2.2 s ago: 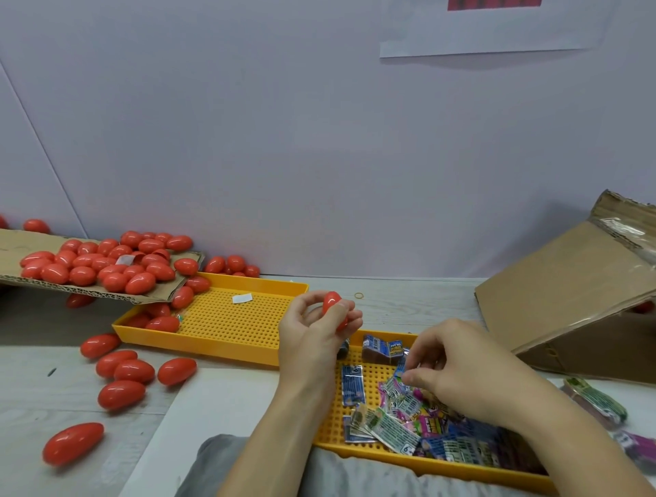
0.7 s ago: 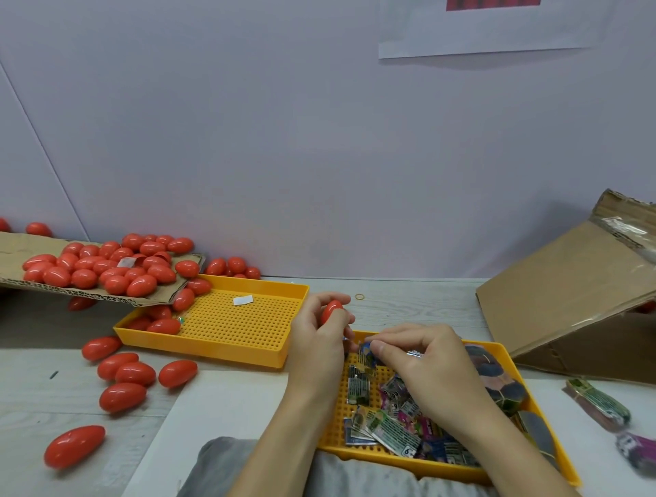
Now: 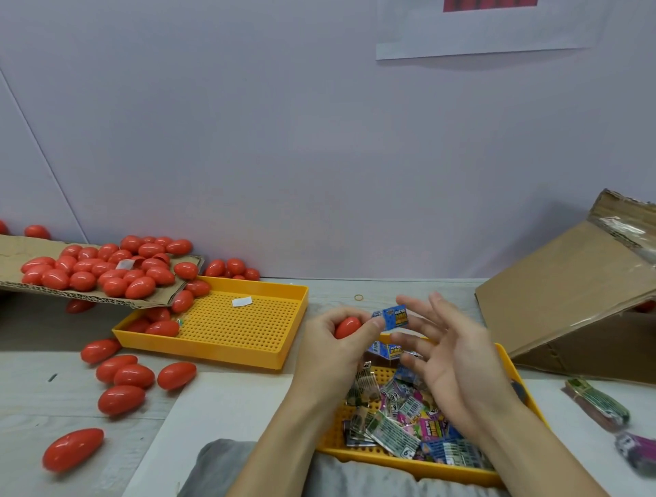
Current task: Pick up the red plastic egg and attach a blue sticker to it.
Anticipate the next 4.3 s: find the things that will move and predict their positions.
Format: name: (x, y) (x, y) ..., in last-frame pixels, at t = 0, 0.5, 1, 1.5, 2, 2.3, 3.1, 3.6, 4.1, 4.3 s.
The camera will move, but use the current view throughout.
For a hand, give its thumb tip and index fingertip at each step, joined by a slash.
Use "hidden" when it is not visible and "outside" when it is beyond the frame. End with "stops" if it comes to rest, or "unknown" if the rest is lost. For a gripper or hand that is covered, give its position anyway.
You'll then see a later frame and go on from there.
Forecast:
red plastic egg: (347, 329) (347, 329) (358, 345) (360, 338) (351, 336) (351, 338) (348, 334) (348, 334) (352, 337) (361, 335)
blue sticker sleeve: (391, 318) (386, 322) (390, 338) (391, 325) (388, 324) (387, 332) (387, 320) (391, 320) (401, 313) (408, 315)
left hand: (384, 317)/(380, 327) (379, 312)/(382, 329) (385, 327)/(386, 345) (409, 338)/(400, 341) (388, 322)/(385, 327) (378, 329)/(379, 334) (380, 320)/(386, 331) (381, 320)/(385, 328) (382, 321)/(391, 332) (364, 330)/(381, 317)
right hand: (423, 294)/(391, 299) (389, 320)/(384, 306) (383, 324)/(387, 333) (400, 315)/(382, 325) (401, 320)/(392, 330) (393, 323)/(379, 331) (400, 314)/(385, 313) (399, 315)/(389, 315) (407, 308)/(402, 306) (413, 307)/(410, 306)

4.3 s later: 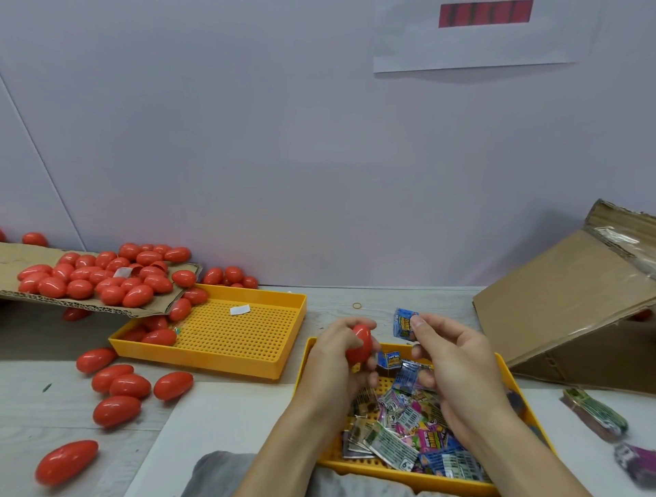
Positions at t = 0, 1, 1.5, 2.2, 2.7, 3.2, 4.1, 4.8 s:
red plastic egg: (359, 344) (359, 319) (347, 322) (367, 327) (377, 331) (375, 331) (382, 335) (380, 340)
blue sticker sleeve: (406, 324) (404, 325) (404, 324) (405, 324) (394, 327) (386, 325) (394, 334) (392, 339)
left hand: (362, 339)/(379, 326) (352, 311)/(362, 292) (343, 311)/(367, 300) (376, 328)/(372, 314) (387, 331)/(384, 317) (394, 345)/(379, 317) (396, 342)/(384, 322) (397, 347)/(379, 320)
right hand: (411, 316)/(408, 316) (411, 316)/(406, 314) (411, 316)/(406, 313) (409, 317)/(408, 314) (403, 319)/(398, 320) (396, 325)/(393, 319) (397, 320)/(394, 324) (395, 322)/(387, 327)

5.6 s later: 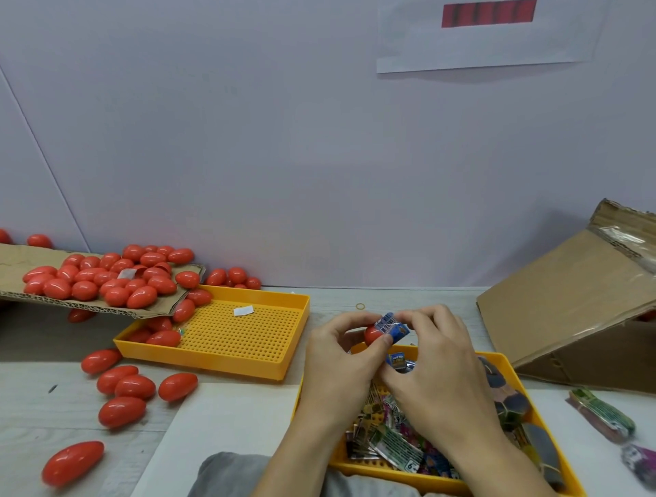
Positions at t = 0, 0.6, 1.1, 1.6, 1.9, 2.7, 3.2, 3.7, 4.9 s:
blue sticker sleeve: (392, 328) (388, 331) (376, 332) (379, 333) (388, 336) (383, 331) (383, 329) (379, 330) (384, 328)
left hand: (390, 334)/(388, 316) (397, 339)/(383, 326) (392, 329)/(395, 321) (393, 330)/(405, 325) (383, 323)/(399, 317) (376, 312)/(397, 328) (377, 312)/(396, 324) (363, 315)/(387, 327) (374, 316)/(400, 331)
right hand: (368, 349)/(387, 313) (375, 354)/(381, 322) (365, 356)/(366, 324) (368, 354)/(372, 322) (367, 348)/(372, 316) (369, 345)/(372, 310) (372, 341)/(373, 310) (368, 344)/(373, 312) (373, 341)/(375, 305)

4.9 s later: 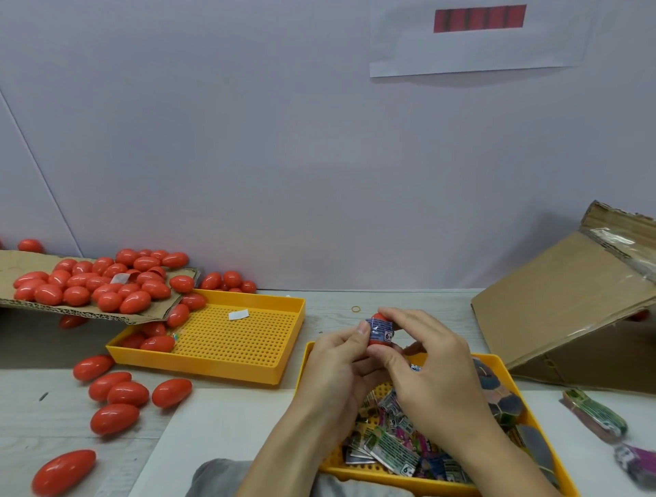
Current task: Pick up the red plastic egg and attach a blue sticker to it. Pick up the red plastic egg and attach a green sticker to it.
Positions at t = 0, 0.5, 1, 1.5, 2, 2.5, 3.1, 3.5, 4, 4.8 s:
red plastic egg: (379, 332) (383, 334) (378, 334) (371, 337) (410, 331) outside hidden hidden hidden hidden
blue sticker sleeve: (379, 331) (383, 331) (378, 330) (374, 335) (411, 331) hidden hidden hidden hidden hidden
red plastic egg: (180, 283) (180, 283) (180, 283) (180, 283) (180, 283) (180, 283) (180, 283) (213, 270) (254, 254) (354, 338)
left hand: (369, 320)/(394, 334) (378, 323)/(399, 339) (368, 324)/(381, 327) (375, 322)/(373, 328) (347, 316)/(374, 336) (345, 317)/(376, 336) (257, 297)/(260, 303) (190, 272)/(192, 271) (264, 263)/(261, 248) (373, 341)/(364, 315)
right hand: (368, 344)/(370, 309) (376, 348)/(371, 313) (367, 351)/(374, 308) (358, 356)/(372, 319) (416, 322)/(412, 324) (576, 222)/(555, 230) (398, 371)/(384, 380) (400, 377)/(387, 383) (414, 361)/(399, 373) (368, 441)/(371, 425)

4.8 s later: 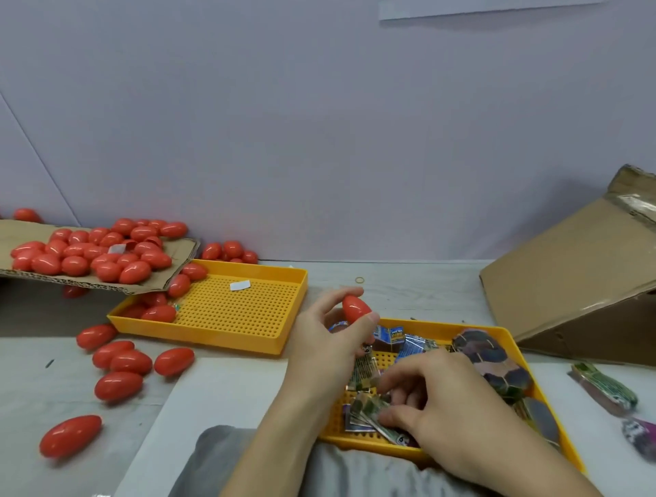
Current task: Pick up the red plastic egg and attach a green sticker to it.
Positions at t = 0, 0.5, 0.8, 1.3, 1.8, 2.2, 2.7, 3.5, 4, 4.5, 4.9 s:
red plastic egg: (357, 310) (368, 309) (368, 301) (365, 297) (354, 301) (348, 301) (334, 304) (368, 334) (352, 325) (363, 333) (358, 327)
green sticker sleeve: (380, 418) (383, 422) (385, 417) (378, 417) (369, 407) (371, 398) (400, 369) (412, 324) (396, 324) (402, 335) (412, 320)
left hand: (376, 314)/(367, 287) (396, 317)/(368, 291) (390, 307)/(359, 276) (367, 302)/(364, 271) (363, 302)/(360, 274) (355, 296)/(358, 273) (346, 290)/(347, 277) (415, 330)/(411, 337) (389, 311)/(396, 317) (403, 327)/(403, 337) (403, 316)/(394, 317)
right hand: (370, 411)/(373, 396) (370, 403)/(382, 408) (370, 392)/(379, 401) (367, 399)/(374, 395) (360, 416)/(368, 405) (363, 402)/(370, 401) (399, 337)/(398, 355) (421, 313)/(415, 322) (406, 324)/(392, 326) (416, 327)/(399, 340) (415, 313)/(415, 349)

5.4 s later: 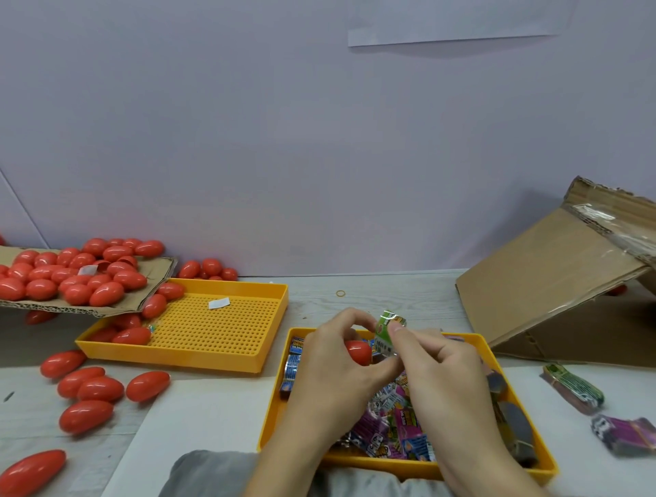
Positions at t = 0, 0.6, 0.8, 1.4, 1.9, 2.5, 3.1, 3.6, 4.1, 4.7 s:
red plastic egg: (357, 353) (356, 349) (350, 346) (342, 341) (348, 349) (346, 348) (339, 341) (353, 333) (364, 327) (373, 329)
green sticker sleeve: (388, 328) (385, 327) (373, 319) (367, 322) (372, 330) (379, 335) (374, 336) (410, 321) (405, 327) (404, 322)
left hand: (410, 351)/(388, 331) (389, 335)/(387, 324) (380, 328)/(385, 328) (376, 324)/(387, 335) (385, 330)/(397, 354) (378, 333)/(384, 344) (367, 325)/(377, 336) (358, 327)/(367, 315) (380, 332)/(373, 302) (385, 342)/(375, 313)
right hand: (389, 317)/(366, 332) (393, 314)/(374, 319) (381, 318)/(366, 312) (394, 318)/(381, 306) (380, 328)/(373, 335) (388, 325)/(381, 335) (381, 335)/(372, 317) (413, 313)/(410, 308) (408, 319)/(408, 318) (411, 319)/(412, 313)

